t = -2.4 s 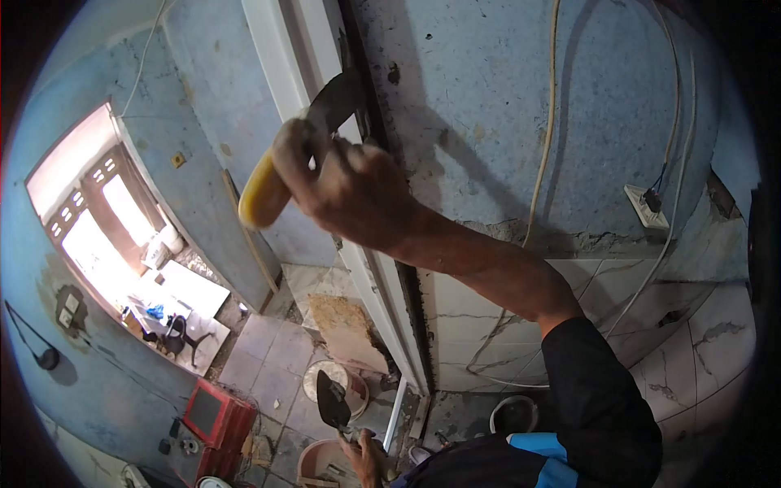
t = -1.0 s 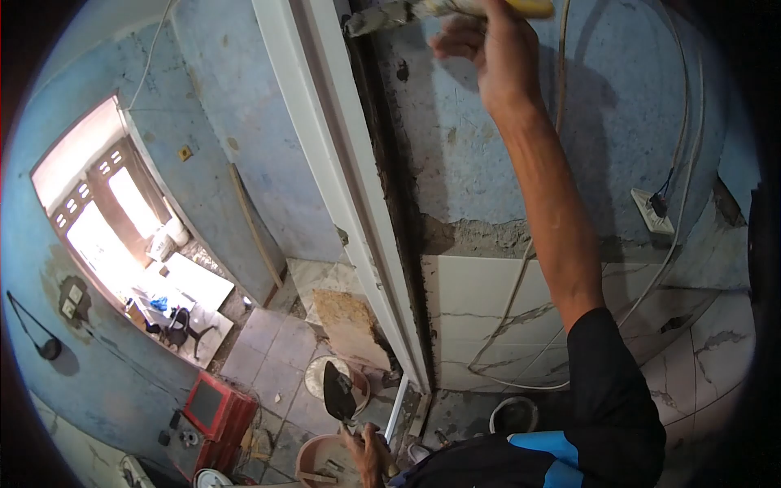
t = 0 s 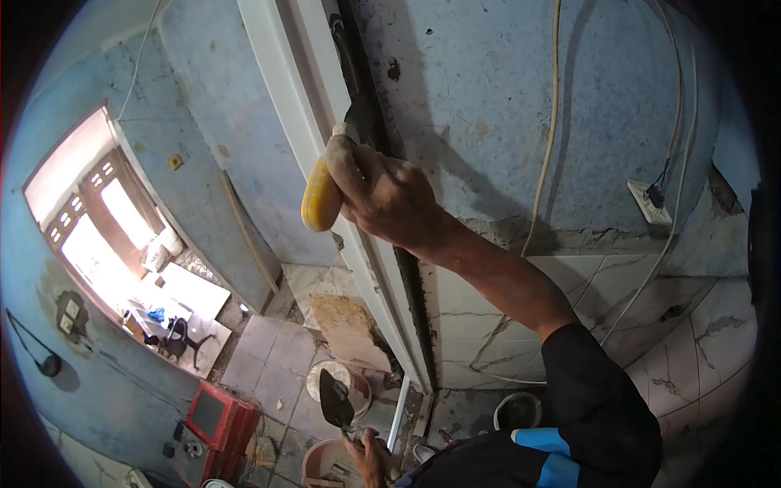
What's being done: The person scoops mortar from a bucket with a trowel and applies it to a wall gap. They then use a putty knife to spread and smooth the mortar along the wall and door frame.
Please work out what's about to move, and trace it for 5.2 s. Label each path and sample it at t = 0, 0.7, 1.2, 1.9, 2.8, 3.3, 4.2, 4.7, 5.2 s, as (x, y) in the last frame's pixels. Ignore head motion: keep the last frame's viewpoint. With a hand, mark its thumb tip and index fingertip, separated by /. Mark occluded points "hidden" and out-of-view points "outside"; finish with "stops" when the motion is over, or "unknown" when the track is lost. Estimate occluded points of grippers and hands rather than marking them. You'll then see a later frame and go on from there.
yellow-handled putty knife: (342, 137) (454, 168) (437, 163) (384, 9) (365, 155) (360, 155) (404, 85) outside (410, 26)
wooden-handled pointed trowel: (343, 422) (348, 422) (345, 429) (348, 427) (341, 430) (337, 438) (341, 440) (346, 432) (347, 431)
left hand: (369, 431)/(346, 423) (373, 431)/(350, 422) (371, 437)/(344, 427) (374, 433)/(349, 426) (369, 437)/(345, 430) (363, 445)/(342, 438) (365, 445)/(350, 441) (372, 439)/(349, 433) (374, 438)/(349, 433)
right hand: (334, 185)/(339, 147) (468, 155)/(463, 189) (439, 151)/(441, 162) outside (354, 198)/(365, 156) (347, 214)/(371, 165) (399, 60)/(406, 72) outside outside/(421, 16)

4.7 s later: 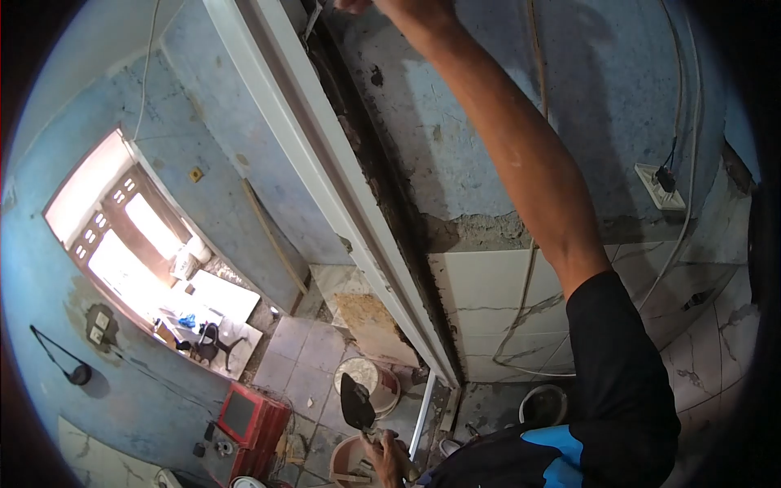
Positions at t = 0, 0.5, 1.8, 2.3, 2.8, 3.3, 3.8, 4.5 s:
yellow-handled putty knife: (317, 12) (373, 34) (343, 88) (294, 139) (474, 324) (479, 368) (531, 367) (508, 365)
wooden-handled pointed trowel: (364, 426) (364, 425) (363, 429) (361, 429) (408, 404) (446, 414) (434, 399) (449, 406)
left hand: (387, 433)/(367, 427) (389, 432)/(366, 427) (389, 435)/(373, 428) (388, 434)/(371, 429) (410, 427)/(416, 413) (425, 430)/(444, 438) (410, 433)/(436, 408) (433, 437)/(452, 424)
right hand: outside (370, 8)/(384, 22) (334, 115)/(342, 79) (290, 175)/(283, 146) (501, 337)/(489, 311) (486, 392)/(489, 380) (541, 390)/(536, 376) (535, 346)/(521, 359)

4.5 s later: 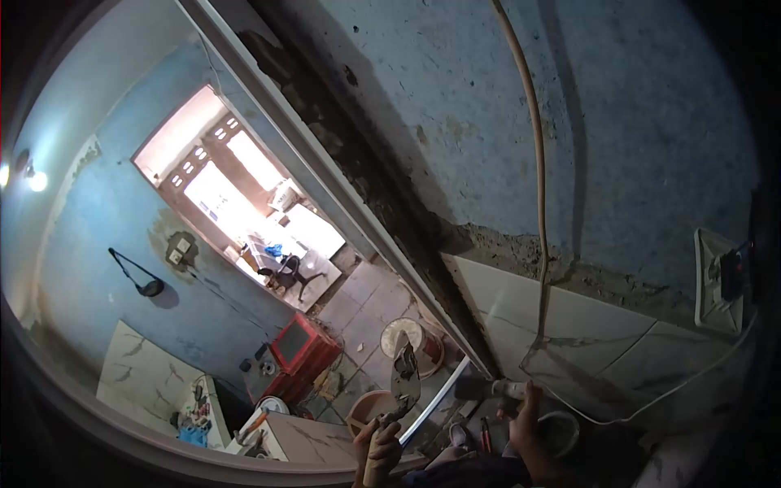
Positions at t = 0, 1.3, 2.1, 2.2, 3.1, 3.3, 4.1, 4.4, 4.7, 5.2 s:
yellow-handled putty knife: (500, 388) (505, 376) (265, 31) (273, 27) (311, 59) (304, 47) (428, 218) (370, 134) (341, 100) (412, 219)
wooden-handled pointed trowel: (400, 403) (392, 403) (377, 376) (374, 375) (370, 378) (369, 377) (378, 380) (373, 382) (378, 383) (370, 387)
left hand: (372, 421)/(391, 419) (387, 421)/(394, 434) (374, 394)/(382, 389) (372, 392)/(379, 389) (370, 395)/(372, 400) (366, 394)/(369, 401) (372, 397)/(379, 394) (368, 399)/(374, 397) (373, 397)/(378, 407) (363, 402)/(372, 408)
right hand: (535, 381)/(518, 388) (507, 399)/(522, 374) (261, 43)/(290, 15) (269, 37)/(301, 12) (315, 62)/(347, 67) (302, 47)/(330, 40) (433, 233)/(442, 216) (376, 154)/(387, 137) (349, 113)/(359, 99) (421, 240)/(426, 215)

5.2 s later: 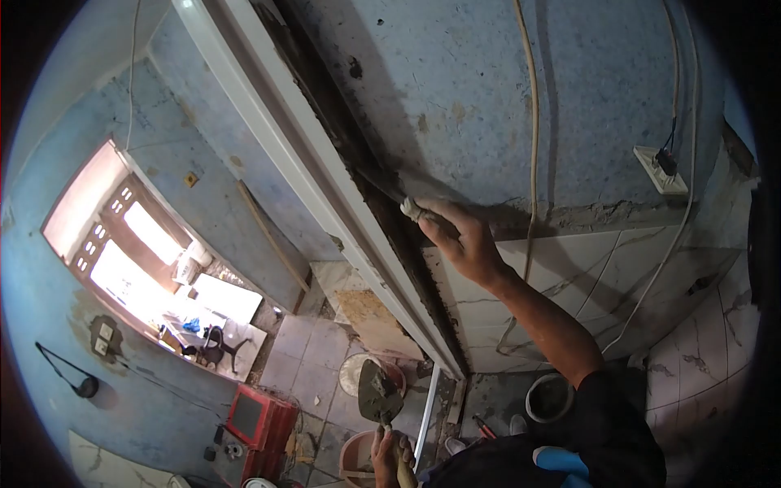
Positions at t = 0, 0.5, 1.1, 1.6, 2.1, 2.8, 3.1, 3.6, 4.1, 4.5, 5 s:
yellow-handled putty knife: (410, 207) (441, 258) (348, 31) (421, 176) (458, 218) (248, 48) (259, 44) (235, 59) (206, 82) (449, 161) (364, 7)
wooden-handled pointed trowel: (383, 417) (388, 420) (383, 422) (383, 422) (386, 420) (387, 399) (372, 395) (365, 392) (372, 392) (383, 387) (389, 393)
left hand: (384, 434)/(395, 436) (389, 436)/(399, 438) (390, 438)/(397, 441) (389, 441)/(395, 440) (391, 438)/(395, 434) (387, 414)/(391, 412) (372, 409)/(376, 407) (365, 405)/(370, 404) (370, 406)/(376, 404) (378, 405)/(384, 394) (391, 414)/(394, 403)
right hand: (427, 223)/(420, 202) (455, 270)/(449, 252) (368, 37)/(362, 21) (435, 190)/(426, 178) (477, 233)/(463, 225) (252, 34)/(294, 42) (300, 26)/(302, 20) (247, 74)/(252, 74) (199, 58)/(238, 41) (471, 205)/(488, 163) (388, 4)/outside

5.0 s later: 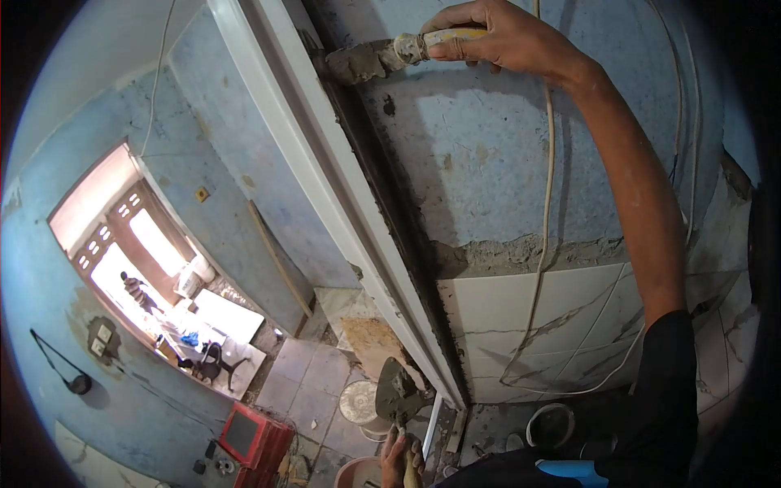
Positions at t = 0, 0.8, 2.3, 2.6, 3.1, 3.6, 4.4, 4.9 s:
yellow-handled putty knife: (409, 49) (402, 49) (390, 28) (388, 34) (391, 30) (382, 57) (446, 390) (428, 416)
left hand: (401, 437)/(403, 427) (397, 437)/(401, 430) (396, 439)/(399, 433) (399, 439)/(402, 434) (394, 441)/(398, 432) (395, 443)/(398, 435) (405, 440)/(391, 425) (418, 434)/(401, 421)
right hand: (433, 50)/(428, 41) (427, 47)/(429, 43) (420, 20)/(442, 19) (414, 30)/(435, 26) (420, 32)/(440, 32) (406, 49)/(430, 44) (467, 398)/(457, 383) (453, 426)/(440, 411)

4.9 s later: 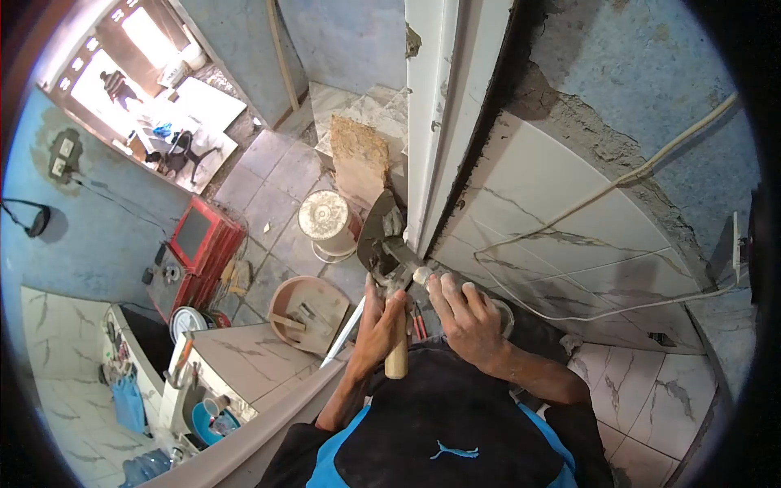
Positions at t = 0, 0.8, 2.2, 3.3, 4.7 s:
yellow-handled putty knife: (422, 274) hidden hidden (477, 246) (482, 296)
wooden-handled pointed trowel: (386, 268) (380, 253) (361, 254) (400, 273) (391, 284)
left hand: (401, 293)/(381, 265) (382, 274)/(376, 256) (367, 277)/(364, 266) (360, 292)/(394, 291) (398, 316)/(403, 327)

